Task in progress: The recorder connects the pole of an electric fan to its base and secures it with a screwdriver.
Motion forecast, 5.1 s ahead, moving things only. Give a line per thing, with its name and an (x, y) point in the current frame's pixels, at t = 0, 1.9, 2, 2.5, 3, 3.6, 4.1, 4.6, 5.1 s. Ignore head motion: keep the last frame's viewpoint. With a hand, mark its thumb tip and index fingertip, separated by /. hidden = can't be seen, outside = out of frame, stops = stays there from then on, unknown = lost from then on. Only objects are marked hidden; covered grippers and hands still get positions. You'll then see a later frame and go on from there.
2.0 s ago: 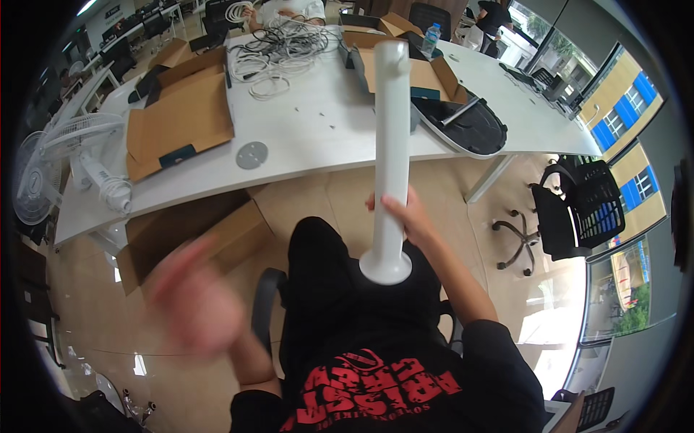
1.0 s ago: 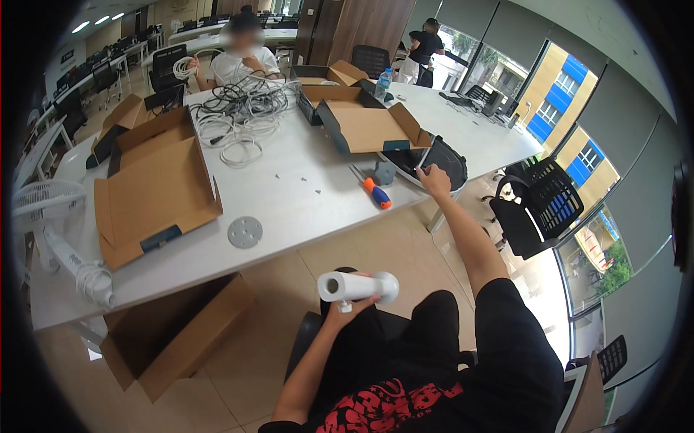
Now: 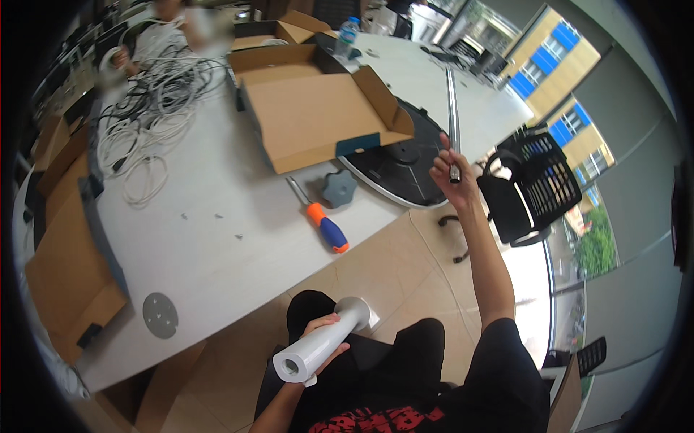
white plastic fan column: (323, 342) (383, 329) (384, 329) (395, 326) (409, 324) (409, 323) (392, 326) (368, 322) (318, 336)
chrome metal tube: (452, 122) (527, 326) (531, 326) (522, 379) (551, 396) (521, 402) (506, 427) outside (298, 298)
left hand: (349, 345)/(333, 322) (393, 338)/(392, 318) (391, 336)/(392, 318) (405, 340)/(403, 318) (413, 336)/(416, 322) (409, 340)/(415, 318) (398, 340)/(397, 318) (373, 333)/(371, 320) (333, 343)/(320, 326)
right hand: (451, 153)/(439, 136) (592, 363)/(605, 351) (623, 348)/(630, 337) (603, 381)/(628, 363) (547, 381)/(591, 327) (484, 396)/(476, 377) (472, 413)/(487, 409) outside (323, 403)/(326, 378)

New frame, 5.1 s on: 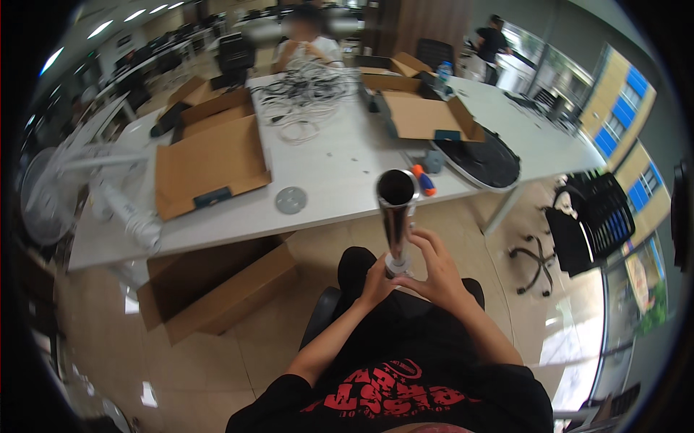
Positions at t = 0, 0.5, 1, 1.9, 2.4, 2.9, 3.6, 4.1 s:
white plastic fan column: (397, 266) (376, 277) (390, 277) (433, 284) (466, 297) (468, 304) (464, 289) (436, 277)
chrome metal tube: (396, 216) (391, 233) (437, 255) (451, 306) (448, 275) (460, 278) (530, 223) (465, 241)
left hand: (407, 276)/(401, 257) (382, 284)/(371, 262) (397, 283)/(387, 262) (433, 294)/(438, 278) (457, 307)/(464, 298) (465, 313)/(470, 306) (464, 302)/(471, 281) (440, 287)/(442, 266)
right hand: (396, 278)/(409, 238) (388, 282)/(388, 279) (397, 295)/(409, 273) (434, 302)/(455, 295) (463, 309)/(471, 308) (472, 312)/(495, 308) (524, 214)/(531, 223) (437, 240)/(452, 241)

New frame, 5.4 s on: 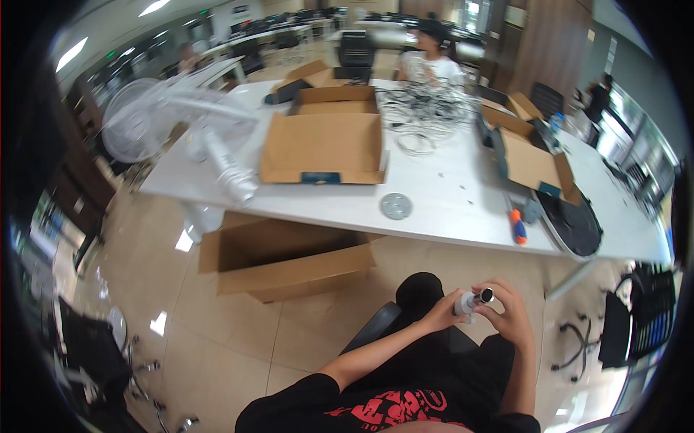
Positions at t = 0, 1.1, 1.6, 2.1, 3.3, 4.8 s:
white plastic fan column: (464, 306) (514, 358) (516, 368) (511, 351) (452, 299) (504, 316)
chrome metal tube: (480, 298) (544, 348) (544, 361) (538, 343) (460, 288) (500, 299)
left hand: (466, 318)/(469, 296) (508, 369)/(524, 357) (509, 378)/(524, 369) (506, 363)/(520, 351) (461, 311)/(457, 288) (501, 329)/(500, 318)
right hand: (472, 312)/(475, 290) (535, 353)/(547, 344) (536, 363)/(548, 354) (530, 350)/(540, 338) (457, 312)/(471, 284) (511, 318)/(520, 316)

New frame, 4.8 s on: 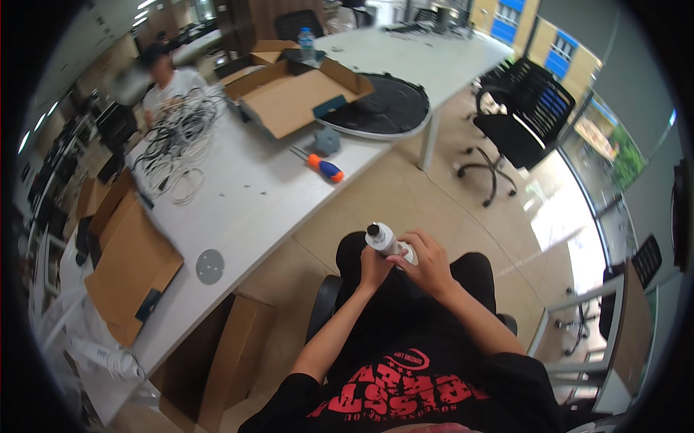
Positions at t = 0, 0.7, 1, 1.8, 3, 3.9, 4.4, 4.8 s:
white plastic fan column: (390, 247) (426, 237) (434, 237) (383, 240) (330, 280) (395, 244) (430, 237) (433, 239)
chrome metal tube: (375, 232) (417, 219) (423, 219) (375, 220) (318, 276) (389, 230) (411, 224) (416, 223)
left hand: (403, 251)/(392, 245) (432, 245)/(430, 240) (441, 250)/(435, 239) (402, 247)/(385, 234) (344, 281)/(326, 269) (403, 251)/(401, 244) (435, 247)/(434, 238) (436, 248)/(435, 243)
right hand: (395, 251)/(402, 240) (441, 231)/(441, 231) (438, 246)/(448, 233) (395, 248)/(401, 235) (313, 308)/(296, 288) (405, 240)/(400, 262) (432, 246)/(437, 249) (445, 237)/(434, 257)

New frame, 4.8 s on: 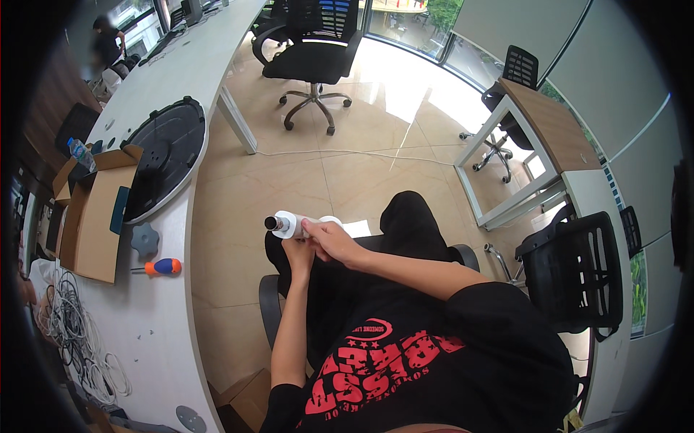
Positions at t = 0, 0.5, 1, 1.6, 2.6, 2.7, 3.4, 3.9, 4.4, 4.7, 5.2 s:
white plastic fan column: (298, 226) (278, 247) (245, 294) (245, 366) (275, 417) (281, 400) (292, 426) (272, 394) (283, 350) (272, 338) (255, 358)
chrome metal tube: (274, 223) (252, 251) (221, 307) (231, 391) outside outside outside outside (249, 425) hidden hidden
left hand: (311, 227)/(306, 223) (293, 241)/(285, 237) (266, 276)/(251, 272) (242, 346)/(243, 340) (264, 383)/(261, 386) (267, 389)/(264, 393) (274, 406)/(273, 413) (269, 416)/(264, 403) (251, 390)/(253, 357) (250, 372)/(266, 331) (255, 375)/(271, 362)
right hand: (303, 222)/(312, 246) (282, 259)/(295, 247) (267, 303)/(266, 282) (246, 385)/(243, 363) outside/(272, 421) outside/(273, 426) outside (279, 339)/(242, 340) (320, 290)/(297, 307) (282, 311)/(270, 311) (231, 319)/(215, 314)

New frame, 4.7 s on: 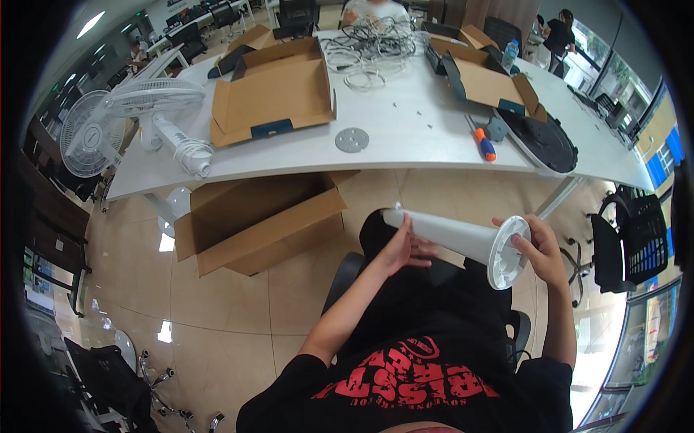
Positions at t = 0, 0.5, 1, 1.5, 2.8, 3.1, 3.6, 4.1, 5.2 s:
white plastic fan column: (455, 235) (462, 216) (404, 239) (383, 246) (430, 239) (454, 243) (486, 259) (504, 278) (487, 258)
round perforated metal plate: (351, 140) (351, 140) (351, 140) (350, 139) (444, 229) (468, 235) (500, 252) (512, 275) (491, 251)
left hand: (403, 213)/(432, 234) (402, 216)/(408, 235) (395, 231)/(406, 231) (377, 246)/(380, 238) (418, 214)/(440, 222) (449, 216)/(465, 227) (495, 239)/(499, 252) (512, 270)/(512, 272) (492, 251)/(493, 249)
right hand: (513, 240)/(508, 231) (510, 199)/(504, 188) (406, 230)/(409, 219) (347, 155)/(351, 121) (447, 225)/(447, 215) (470, 229)/(471, 223) (504, 252)/(509, 243) (520, 286)/(524, 283) (499, 193)/(506, 182)

